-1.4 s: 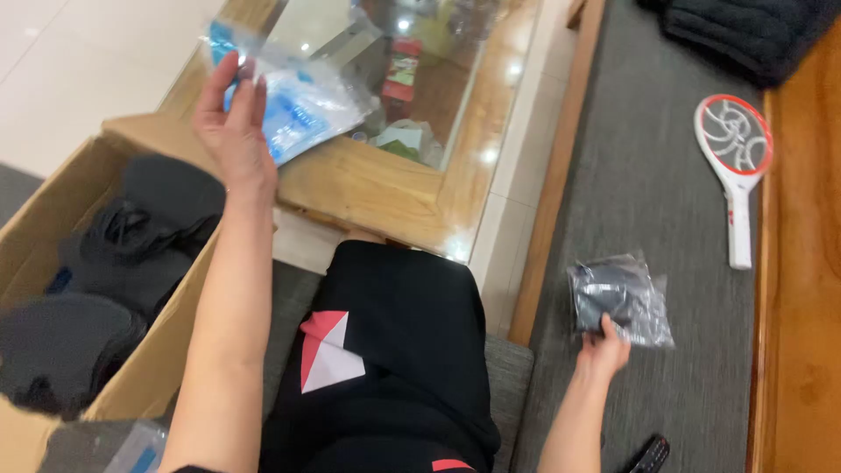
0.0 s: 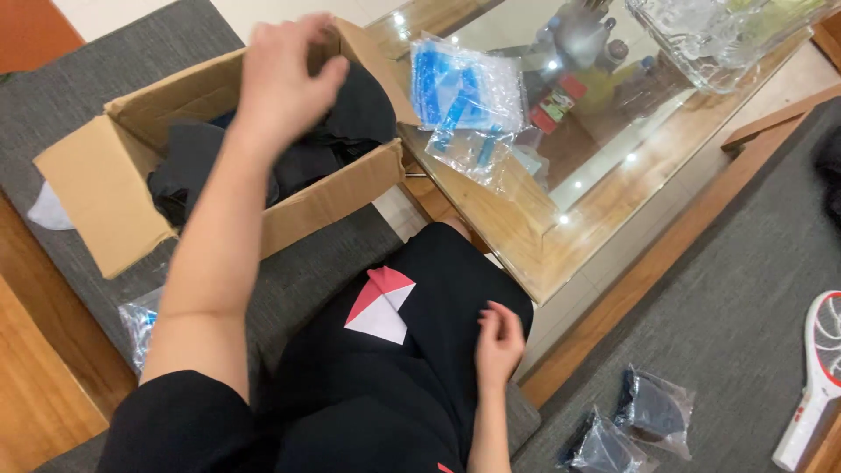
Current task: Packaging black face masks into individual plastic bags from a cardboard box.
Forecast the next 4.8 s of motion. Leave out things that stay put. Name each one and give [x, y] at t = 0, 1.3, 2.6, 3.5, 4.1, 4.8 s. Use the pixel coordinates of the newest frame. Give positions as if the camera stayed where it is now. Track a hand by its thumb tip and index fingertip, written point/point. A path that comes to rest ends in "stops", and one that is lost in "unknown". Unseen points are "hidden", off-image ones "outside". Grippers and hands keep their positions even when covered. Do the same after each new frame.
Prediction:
stack of black masks: [357, 102] [360, 93] [547, 245] [539, 248] [495, 250] [482, 246]
left hand: [339, 61]/[336, 28] [349, 77]/[335, 42] [538, 241]/[562, 217] [530, 256]/[564, 233] [500, 264]/[495, 246] [485, 262]/[477, 242]
right hand: [494, 313]/[491, 304] [491, 308]/[486, 300] [541, 264]/[567, 255] [537, 265]/[549, 250] [509, 274]/[528, 260] [495, 276]/[528, 261]

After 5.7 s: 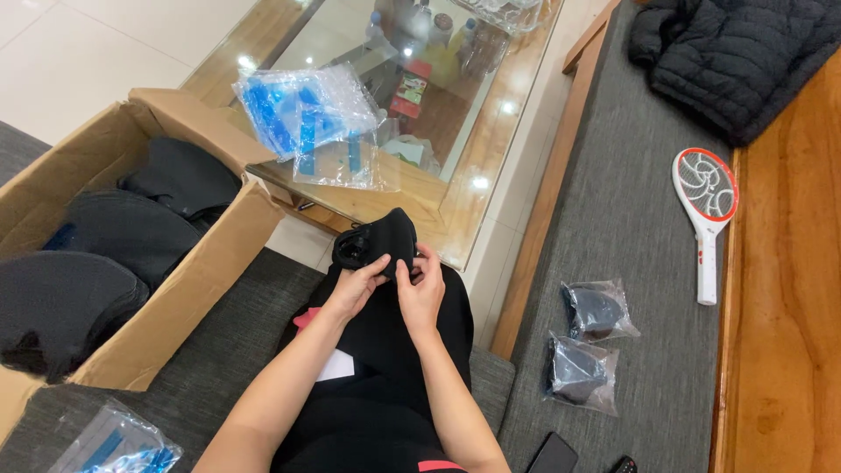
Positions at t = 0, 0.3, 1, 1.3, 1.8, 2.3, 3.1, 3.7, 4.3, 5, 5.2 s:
black face mask: hidden [395, 233] [449, 223] [449, 223] [447, 221] [450, 225] [450, 225] [450, 225] hidden hidden hidden
black face mask: hidden hidden hidden hidden hidden hidden hidden [389, 238] [455, 219] stops
right hand: [399, 263]/[417, 248] [403, 256]/[406, 253] [461, 241]/[470, 237] [459, 242]/[481, 232] [447, 244]/[460, 234] [401, 262]/[416, 243] [406, 263]/[414, 256] [403, 264]/[402, 258] [457, 249]/[459, 248] [449, 251]/[462, 240] [451, 247]/[461, 237]

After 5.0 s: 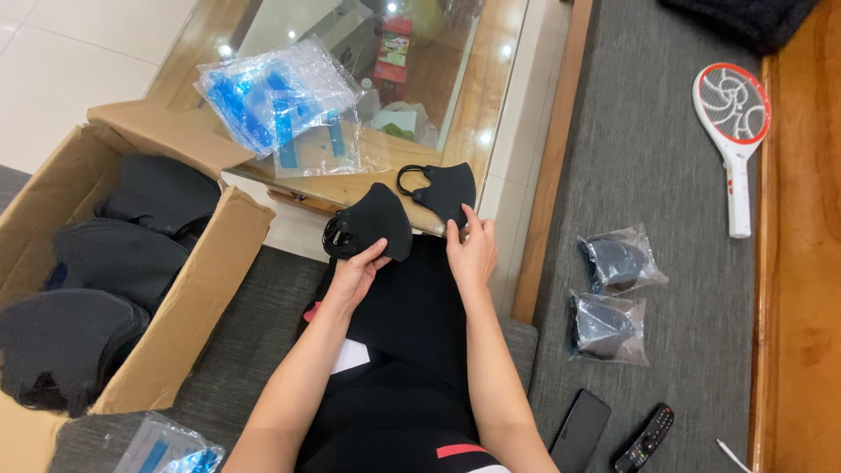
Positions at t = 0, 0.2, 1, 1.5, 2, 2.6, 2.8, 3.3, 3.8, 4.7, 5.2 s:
black face mask: hidden hidden hidden hidden [377, 223] [392, 223] [442, 191] [451, 189] stops
right hand: [451, 222]/[463, 209] [452, 218]/[462, 205] [401, 246]/[420, 216] [402, 247]/[418, 217] [398, 250]/[395, 241] [417, 235]/[418, 227] [449, 214]/[458, 211] [464, 209]/[473, 206] [463, 211]/[479, 199] [401, 246]/[415, 218] [402, 250]/[416, 220]

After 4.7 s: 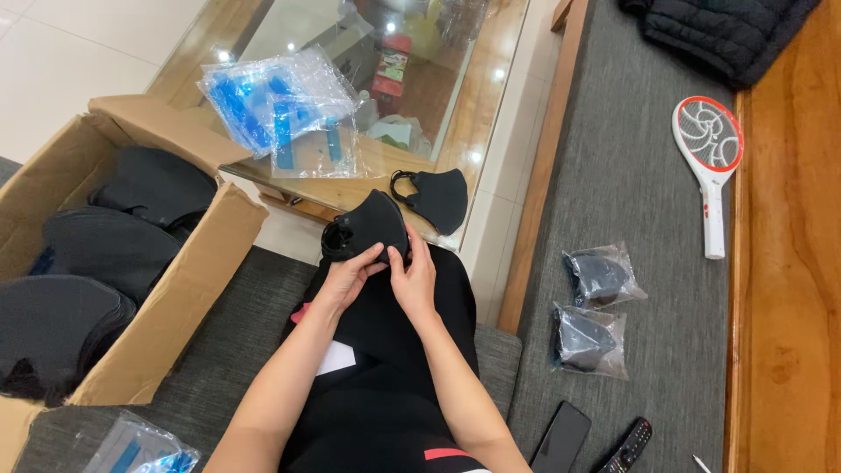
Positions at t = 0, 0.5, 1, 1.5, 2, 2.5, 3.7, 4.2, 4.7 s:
black face mask: hidden hidden [378, 226] [378, 234] [443, 197] stops
right hand: [389, 247]/[405, 221] [390, 252]/[405, 223] [390, 251]/[390, 244] [400, 245]/[398, 242] [453, 218]/[457, 216] [459, 220]/[465, 213] [455, 222]/[465, 212] [395, 246]/[408, 227] [399, 249]/[412, 226]

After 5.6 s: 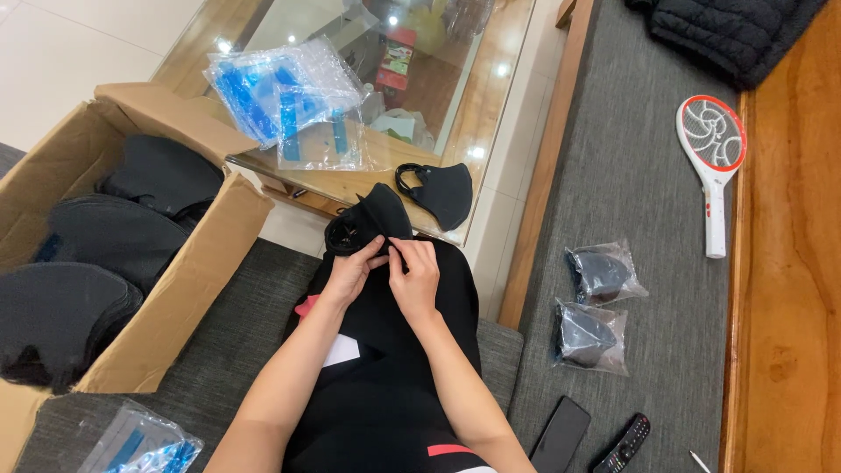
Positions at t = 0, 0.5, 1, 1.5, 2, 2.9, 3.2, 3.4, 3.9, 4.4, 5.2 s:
stack of black masks: [368, 223] [368, 226] [373, 224] [376, 226] [377, 229] [387, 234] [386, 234] [384, 236] [380, 235] [385, 229] [387, 236]
black face mask: [376, 221] [385, 227] [445, 190] [444, 192] [445, 196] [445, 196] [445, 196] [445, 196] [445, 196] hidden hidden
black face mask: hidden hidden hidden hidden hidden hidden hidden hidden [397, 227] [447, 182] [451, 191]
left hand: [386, 237]/[370, 220] [389, 242]/[372, 223] [386, 237]/[372, 221] [391, 240]/[372, 221] [391, 244]/[378, 221] [399, 250]/[386, 230] stops
right hand: [393, 245]/[391, 238] [404, 231]/[405, 227] [453, 213]/[458, 212] [452, 213]/[470, 208] [419, 229]/[434, 218] [408, 245]/[426, 224] [407, 254]/[428, 228] [404, 257]/[424, 228] [407, 252]/[411, 245] [451, 208]/[455, 206] [459, 213]/[477, 198]

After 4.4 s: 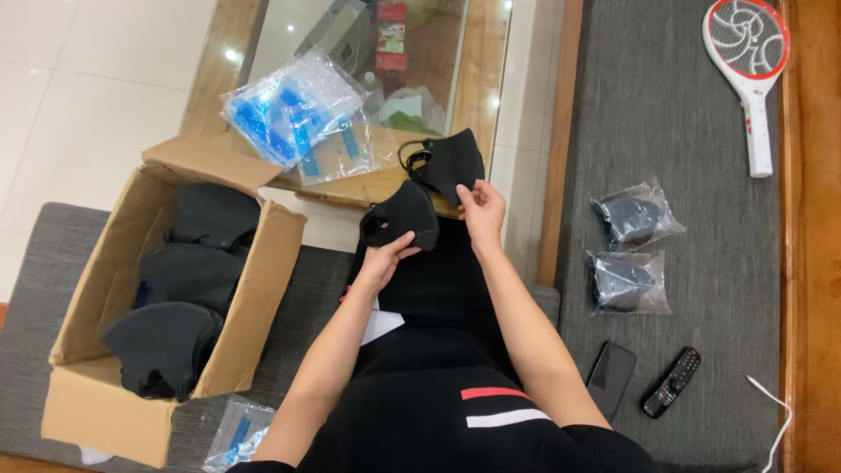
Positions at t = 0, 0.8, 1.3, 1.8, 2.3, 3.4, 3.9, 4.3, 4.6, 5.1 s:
stack of black masks: [402, 218] [406, 223] [413, 219] [410, 211] [409, 211] [397, 212] [386, 210] [388, 210] [390, 211] [397, 210]
black face mask: hidden hidden hidden hidden hidden [408, 197] [456, 168] stops
left hand: [416, 234]/[401, 214] [420, 235]/[404, 219] [430, 230]/[414, 219] [426, 227]/[416, 217] [424, 221]/[411, 214] [423, 219]/[405, 212] [403, 221]/[388, 212] [406, 220]/[389, 210] [409, 225]/[388, 214] [415, 223]/[398, 214]
right hand: [460, 187]/[463, 184] [468, 189]/[483, 171] [455, 197]/[455, 184] [431, 214]/[443, 182] [436, 222]/[447, 190] [428, 205]/[426, 202] [471, 185]/[472, 184] [472, 186]/[479, 183] [472, 181]/[487, 163] [463, 176]/[473, 159]

